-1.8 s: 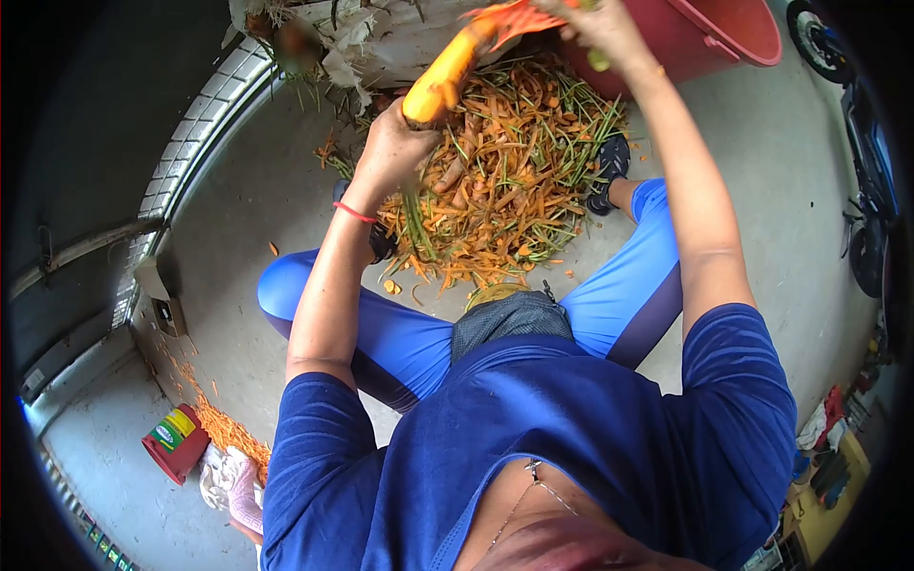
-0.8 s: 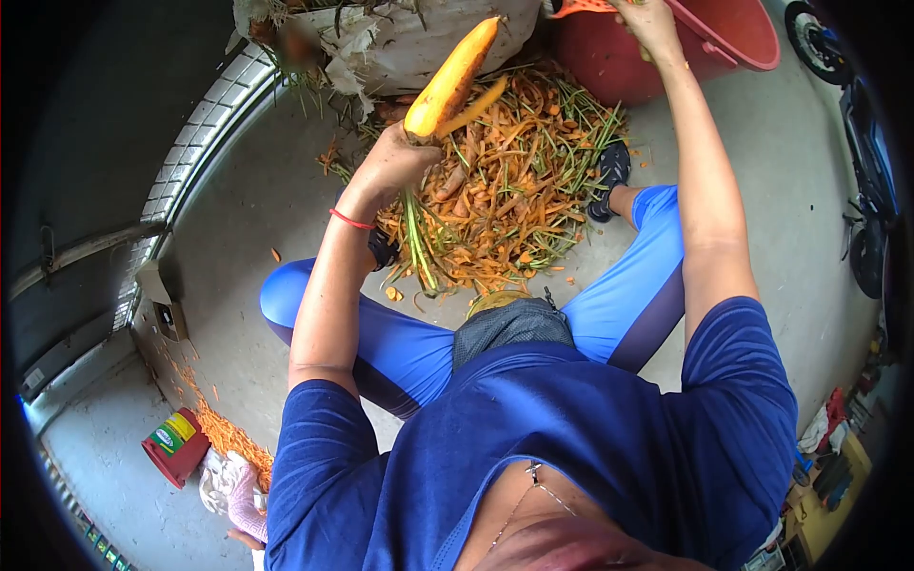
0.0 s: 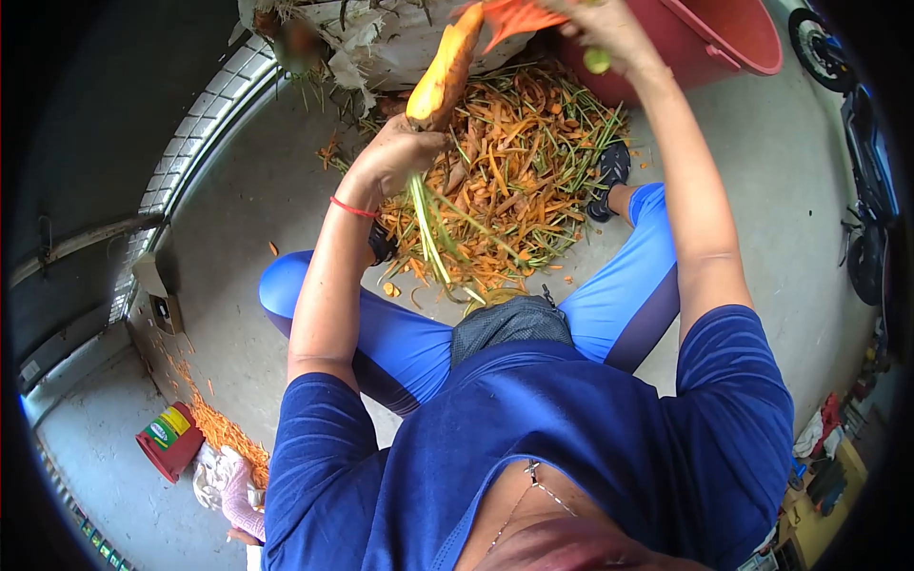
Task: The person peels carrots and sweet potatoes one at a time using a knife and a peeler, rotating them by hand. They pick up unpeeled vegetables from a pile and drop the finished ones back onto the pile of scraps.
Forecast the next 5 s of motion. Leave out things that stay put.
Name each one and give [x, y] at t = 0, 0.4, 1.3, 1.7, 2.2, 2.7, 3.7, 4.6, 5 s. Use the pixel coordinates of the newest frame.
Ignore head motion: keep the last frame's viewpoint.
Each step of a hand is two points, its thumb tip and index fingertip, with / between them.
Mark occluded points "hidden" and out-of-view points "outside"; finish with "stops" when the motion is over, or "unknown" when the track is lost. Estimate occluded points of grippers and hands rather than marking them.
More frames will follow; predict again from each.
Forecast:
large carrot: [444, 71] [463, 68] [475, 72] [458, 57] [450, 66] [470, 59] [469, 71] [436, 58] [468, 51]
orange plastic peeler: [520, 17] [482, 69] [498, 16] [468, 81] [588, 1] [488, 72] [498, 19] [553, 10] [489, 60]
green-handled knife: [591, 26] [528, 24] [563, 15] [513, 32] [645, 20] [533, 28] [567, 23] [613, 22] [545, 22]
left hand: [446, 138]/[448, 126] [449, 149]/[453, 130] [464, 126]/[451, 110] [453, 120]/[442, 112] [445, 132]/[442, 123] [459, 135]/[459, 123] [455, 120]/[442, 109] [443, 125]/[441, 121] [454, 126]/[450, 125]
right hand: [537, 4]/[545, 13] [496, 38]/[503, 40] outside/[522, 4] [483, 57]/[486, 52] outside/[613, 5] [499, 57]/[500, 48] [525, 4]/[525, 10] outside/[573, 10] [512, 34]/[519, 39]

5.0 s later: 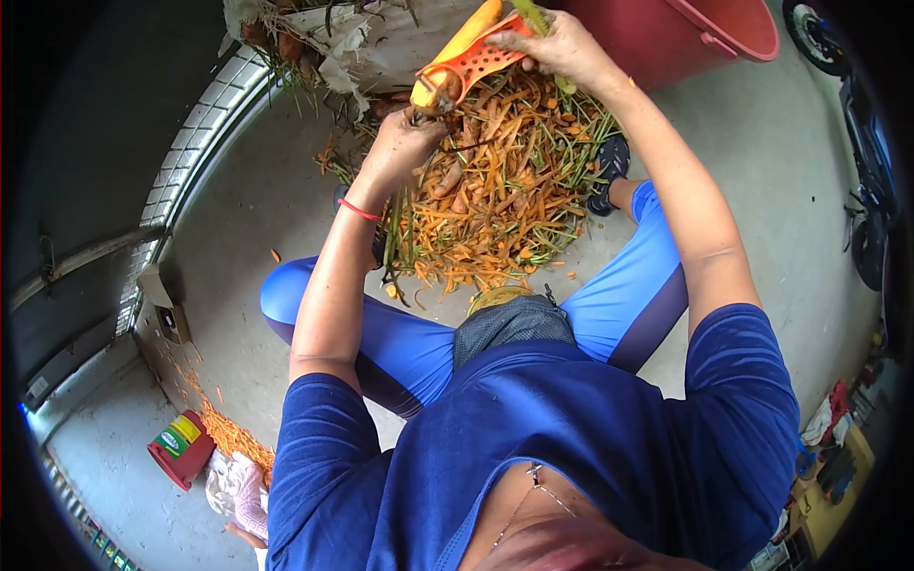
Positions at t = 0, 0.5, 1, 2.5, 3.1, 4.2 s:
large carrot: [456, 51] [436, 51] [448, 69] [439, 69] [447, 69] [447, 50]
orange plastic peeler: [476, 60] [459, 69] [561, 3] [475, 17] outside [460, 72]
green-handled knife: [531, 17] [514, 21] [621, 10] [550, 7] outside [506, 25]
right hand: [498, 32]/[506, 36] [478, 46]/[481, 37] outside [504, 6]/[505, 5] outside [472, 50]/[473, 37]

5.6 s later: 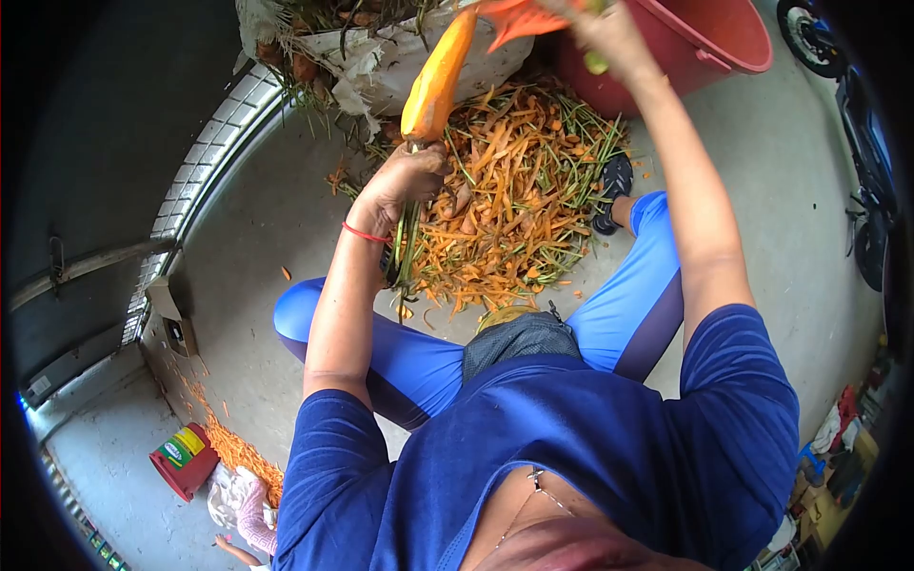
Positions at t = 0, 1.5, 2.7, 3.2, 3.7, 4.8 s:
large carrot: [436, 79] [475, 131] [466, 135] [503, 152] [446, 221] [460, 198]
orange plastic peeler: [521, 19] [519, 183] stops
green-handled knife: [594, 17] [547, 144] [556, 151] [549, 148] [510, 206] hidden
left hand: [443, 160]/[438, 153] [445, 183]/[438, 177] [478, 193]/[464, 154] [490, 188]/[455, 149] [456, 197]/[447, 184] [493, 216]/[476, 188]
right hand: [539, 14]/[541, 15] [531, 137]/[528, 150] [535, 152]/[545, 158] [499, 174]/[505, 140] [497, 235]/[500, 189] [516, 202]/[514, 195]

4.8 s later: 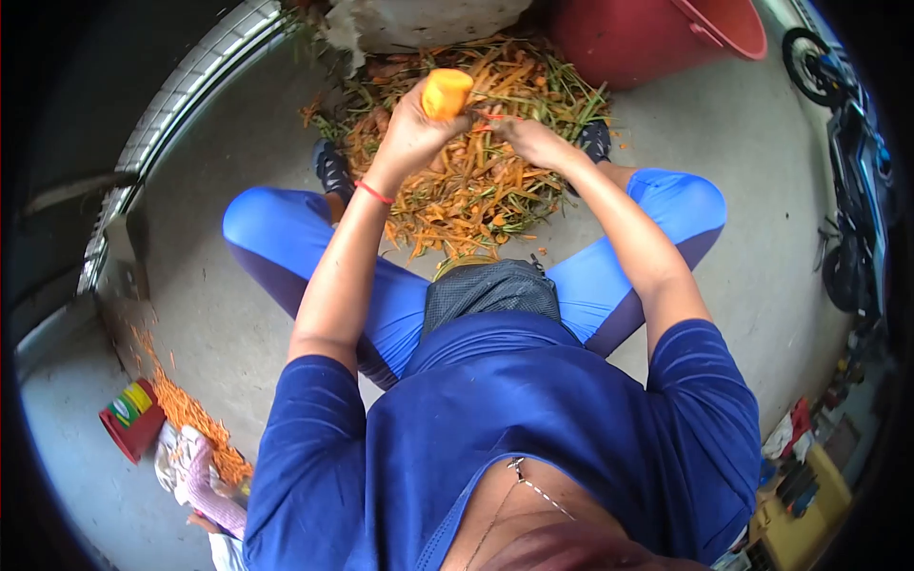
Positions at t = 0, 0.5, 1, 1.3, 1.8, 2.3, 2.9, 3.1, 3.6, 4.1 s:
large carrot: [446, 97] [435, 117] [440, 131] [435, 126] [440, 128] [441, 115] [434, 120] [430, 118] [448, 124] [445, 108]
green-handled knife: hidden [469, 101] [516, 61] [451, 107] [488, 76] [466, 94] [457, 113] [485, 87] [504, 62] [509, 66]
left hand: [477, 117]/[463, 92] [394, 66]/[447, 80] [405, 79]/[451, 98] [398, 77]/[451, 98] [415, 78]/[461, 98] [407, 86]/[447, 88] [412, 92]/[449, 98] [413, 90]/[449, 95] [427, 92]/[452, 97] [463, 107]/[440, 73]
right hand: [497, 129]/[494, 125] [480, 114]/[478, 81] [506, 77]/[498, 58] [471, 117]/[459, 96] [494, 85]/[482, 65] [483, 113]/[472, 92] [472, 121]/[462, 99] [489, 96]/[482, 79] [504, 74]/[501, 63] [506, 82]/[498, 61]

